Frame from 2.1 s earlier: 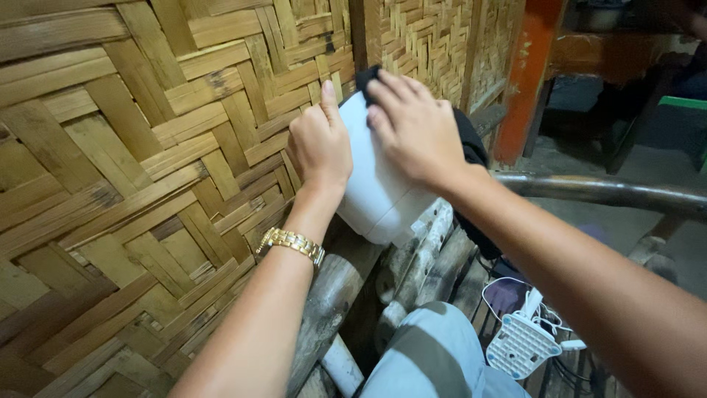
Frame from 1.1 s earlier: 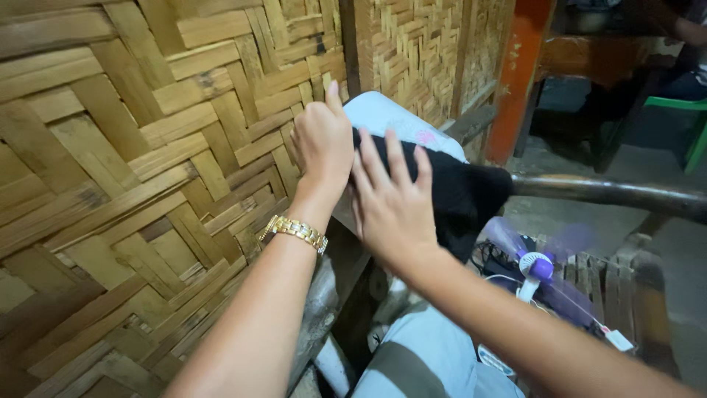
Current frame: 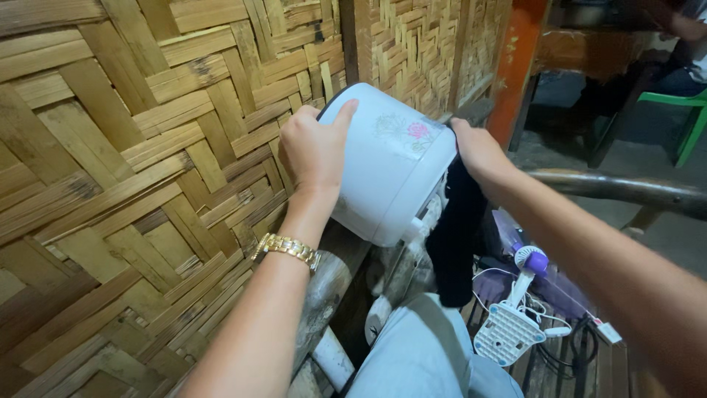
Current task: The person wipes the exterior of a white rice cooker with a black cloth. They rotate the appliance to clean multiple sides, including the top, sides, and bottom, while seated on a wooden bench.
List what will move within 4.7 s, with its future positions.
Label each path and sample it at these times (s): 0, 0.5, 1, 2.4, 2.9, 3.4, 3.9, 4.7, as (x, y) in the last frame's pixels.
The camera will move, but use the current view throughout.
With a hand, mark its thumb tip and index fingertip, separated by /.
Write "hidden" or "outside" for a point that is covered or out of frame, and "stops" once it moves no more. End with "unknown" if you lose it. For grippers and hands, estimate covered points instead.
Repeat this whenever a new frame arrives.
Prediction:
white rice cooker: (384, 163) (374, 163) (373, 162) (359, 164) stops
black cloth: (457, 221) (464, 188) (442, 177) (387, 139) (397, 162) (396, 163) (383, 149) (382, 149)
left hand: (355, 104)/(321, 121) (350, 103)/(322, 127) (340, 104)/(314, 131) (333, 101)/(314, 128) (320, 117)/(306, 142) (323, 113)/(308, 145) (318, 116)/(303, 144) (318, 106)/(311, 141)
right hand: (455, 116)/(446, 150) (389, 163)/(400, 133) (449, 184)/(458, 134) (351, 179)/(346, 129) (349, 114)/(358, 91) (349, 112)/(357, 91) (347, 197)/(341, 147) (345, 173)/(341, 124)

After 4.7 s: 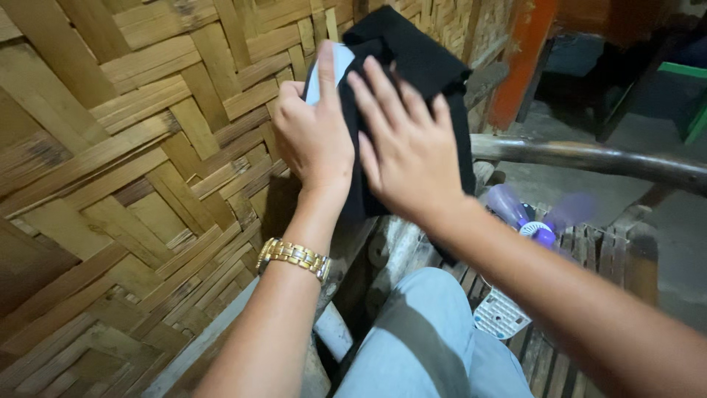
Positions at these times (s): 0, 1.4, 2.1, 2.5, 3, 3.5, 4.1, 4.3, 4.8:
white rice cooker: (373, 124) (381, 116) (377, 119) (374, 119) (381, 117) (379, 120) (386, 129) (382, 131) (417, 126)
black cloth: (407, 111) (417, 142) (412, 136) (410, 126) (454, 132) (415, 105) (414, 101) (417, 105) (448, 106)
left hand: (330, 52)/(319, 99) (360, 70)/(321, 92) (347, 68)/(319, 88) (340, 73)/(318, 93) (342, 62)/(314, 90) (322, 78)/(309, 80) (334, 87)/(316, 96) (333, 93)/(314, 103) (390, 104)/(363, 110)
right hand: (360, 138)/(359, 77) (440, 85)/(466, 54) (425, 83)/(471, 58) (421, 62)/(452, 38) (489, 66)/(488, 49) (359, 59)/(371, 36) (346, 93)/(362, 44) (357, 117)/(356, 54) (402, 132)/(401, 63)

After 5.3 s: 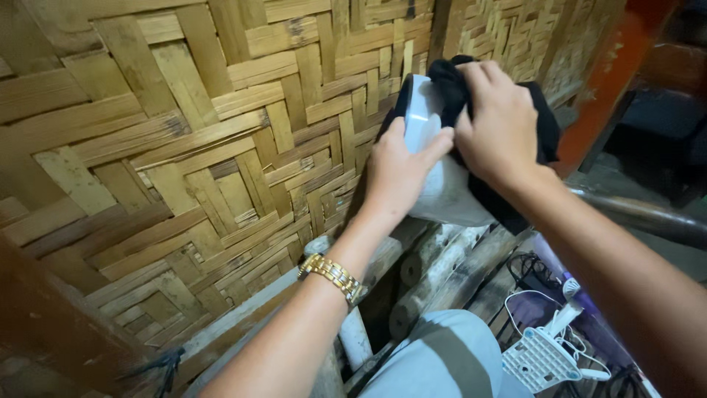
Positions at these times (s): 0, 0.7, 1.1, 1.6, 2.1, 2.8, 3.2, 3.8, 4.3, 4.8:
white rice cooker: (455, 153) (452, 156) (452, 155) (449, 154) (457, 156) (460, 163) stops
black cloth: (497, 138) (482, 137) (479, 134) (489, 136) (492, 141) (489, 148) (481, 146) (483, 149) (490, 151) (482, 145)
left hand: (451, 134)/(419, 133) (444, 139)/(411, 135) (447, 137)/(411, 131) (440, 134)/(410, 137) (444, 139)/(414, 137) (435, 140)/(415, 137) (424, 144)/(410, 137) (424, 149)/(410, 139) (435, 152)/(417, 143) (426, 148)/(408, 146)
right hand: (464, 103)/(458, 71) (437, 99)/(439, 73) (437, 99)/(437, 71) (453, 89)/(464, 68) (450, 104)/(453, 77) (441, 120)/(438, 89) (428, 125)/(424, 91) (430, 132)/(429, 98) (451, 109)/(460, 82) (428, 120)/(429, 87)

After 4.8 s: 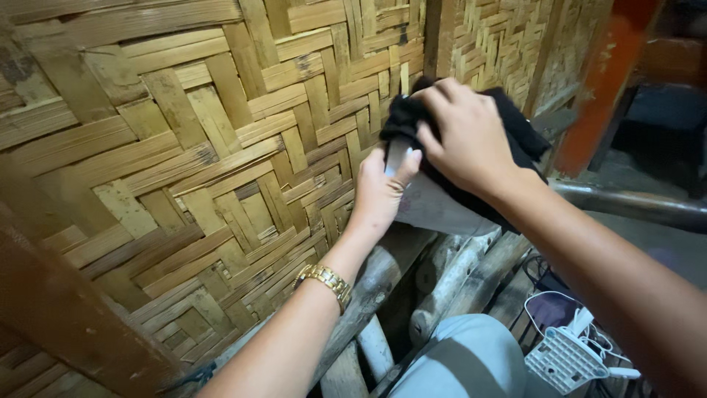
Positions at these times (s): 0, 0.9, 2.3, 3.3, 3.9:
black cloth: (470, 146) (465, 149) (461, 152) (459, 152) (453, 146)
left hand: (421, 153)/(407, 153) (413, 153)/(402, 152) (406, 162)/(400, 158) (407, 155)/(399, 158) (407, 150)/(399, 150)
right hand: (420, 129)/(419, 100) (419, 139)/(414, 110) (416, 144)/(411, 114) (418, 133)/(420, 104) (408, 136)/(409, 112)

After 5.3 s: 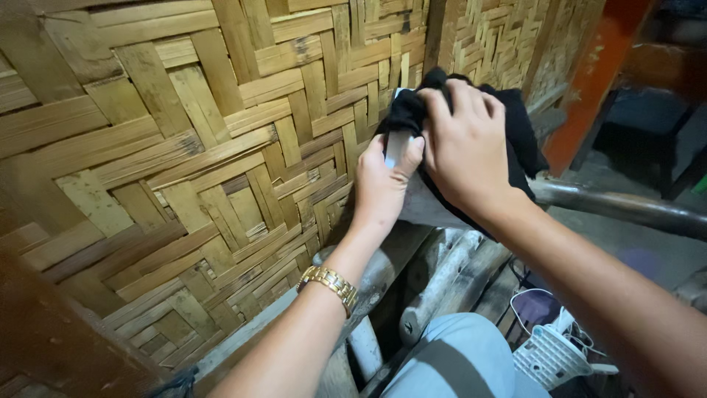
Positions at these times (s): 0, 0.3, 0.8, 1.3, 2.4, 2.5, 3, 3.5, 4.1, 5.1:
white rice cooker: (447, 159) (451, 155) (453, 155) (457, 154) (462, 160) (462, 160) (461, 158) (465, 156) (454, 153) (453, 156)
black cloth: (470, 146) (495, 144) (499, 149) (502, 153) (481, 143) (484, 148) (493, 159) (483, 156) (479, 155) (493, 149)
left hand: (426, 141)/(403, 148) (429, 138)/(408, 144) (438, 134)/(416, 140) (448, 140)/(424, 136) (451, 142)/(424, 139) (443, 139)/(423, 138) (439, 138)/(421, 139) (451, 139)/(443, 154) (435, 132)/(428, 151) (434, 133)/(428, 150)
right hand: (426, 124)/(427, 98) (464, 101)/(471, 79) (477, 114)/(482, 90) (491, 114)/(495, 94) (448, 126)/(440, 93) (451, 127)/(447, 93) (462, 151)/(464, 114) (459, 150)/(453, 109) (448, 146)/(455, 113) (473, 105)/(481, 89)

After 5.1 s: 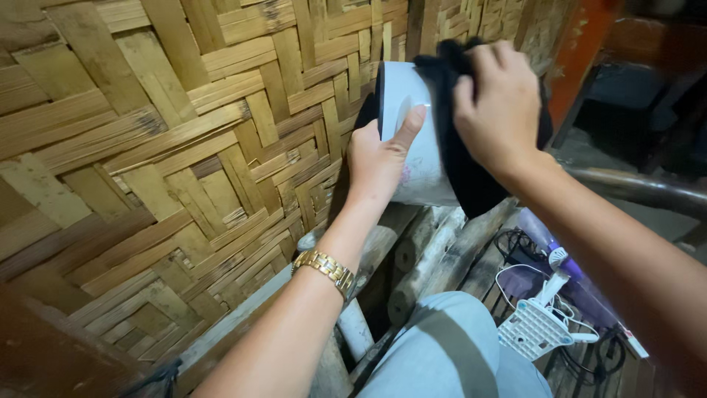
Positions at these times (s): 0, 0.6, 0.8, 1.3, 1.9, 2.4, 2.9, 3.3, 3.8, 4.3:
white rice cooker: (442, 135) (438, 133) (438, 125) (439, 127) (430, 134) (429, 129) (421, 134) (425, 128) stops
black cloth: (484, 127) (464, 155) (456, 164) (448, 189) (457, 123) (445, 150) (444, 126) (437, 144) (454, 114) (448, 142)
left hand: (422, 110)/(415, 129) (406, 110)/(404, 127) (400, 104)/(399, 134) (394, 103)/(393, 134) (390, 106)/(386, 138) (382, 106)/(389, 127) (380, 104)/(384, 130) (375, 105)/(387, 121) (393, 103)/(386, 139) (385, 101)/(388, 125)
right hand: (463, 78)/(471, 60) (433, 181)/(423, 141) (425, 201)/(415, 180) (412, 233)/(391, 221) (405, 93)/(400, 60) (411, 167)/(405, 130) (399, 110)/(395, 67) (395, 170)/(398, 120) (408, 93)/(411, 56) (400, 147)/(408, 101)

